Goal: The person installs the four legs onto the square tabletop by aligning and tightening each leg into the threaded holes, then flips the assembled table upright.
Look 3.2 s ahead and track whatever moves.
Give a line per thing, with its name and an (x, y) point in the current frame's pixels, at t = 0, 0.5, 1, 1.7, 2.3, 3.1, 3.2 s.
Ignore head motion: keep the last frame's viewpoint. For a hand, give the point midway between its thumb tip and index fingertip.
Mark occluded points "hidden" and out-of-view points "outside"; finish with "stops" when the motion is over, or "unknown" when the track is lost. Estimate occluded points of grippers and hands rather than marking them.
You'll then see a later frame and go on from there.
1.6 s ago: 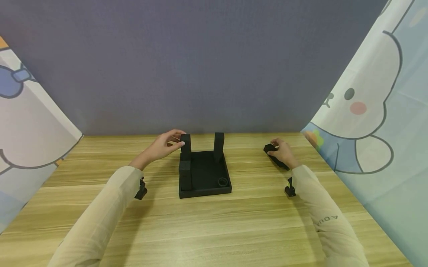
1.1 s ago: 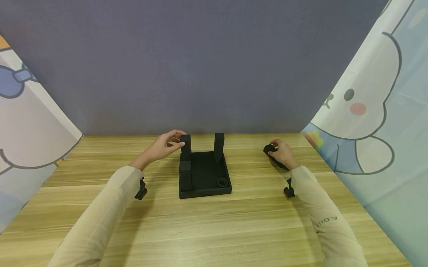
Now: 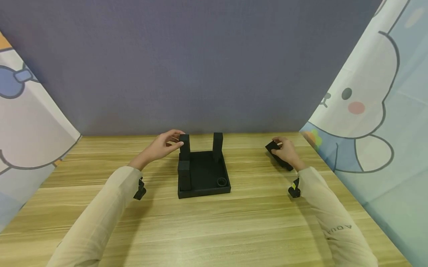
black square table leg: (278, 156) (278, 153) (271, 151) (260, 153) (246, 156) (234, 156) hidden
right hand: (275, 145) (275, 143) (271, 140) (261, 143) (248, 147) (236, 149) unknown

